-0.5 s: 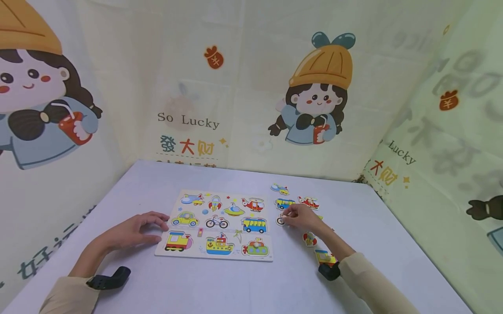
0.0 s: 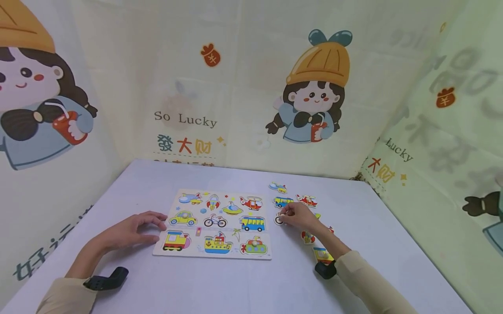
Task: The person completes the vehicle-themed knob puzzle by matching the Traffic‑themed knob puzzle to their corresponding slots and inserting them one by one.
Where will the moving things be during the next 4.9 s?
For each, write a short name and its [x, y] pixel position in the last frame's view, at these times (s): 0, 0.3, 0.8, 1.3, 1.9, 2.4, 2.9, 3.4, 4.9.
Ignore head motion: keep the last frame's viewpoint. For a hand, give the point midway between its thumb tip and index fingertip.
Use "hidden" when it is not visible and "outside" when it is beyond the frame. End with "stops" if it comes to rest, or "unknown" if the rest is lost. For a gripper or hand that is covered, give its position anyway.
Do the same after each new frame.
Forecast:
bicycle puzzle piece: [283, 218] [282, 217] [274, 215] [257, 217] [244, 217] [235, 214] [228, 214] [221, 216] [212, 222]
right hand: [281, 219] [281, 217] [272, 216] [256, 219] [242, 218] [234, 217] [226, 218] [219, 219] [211, 223]

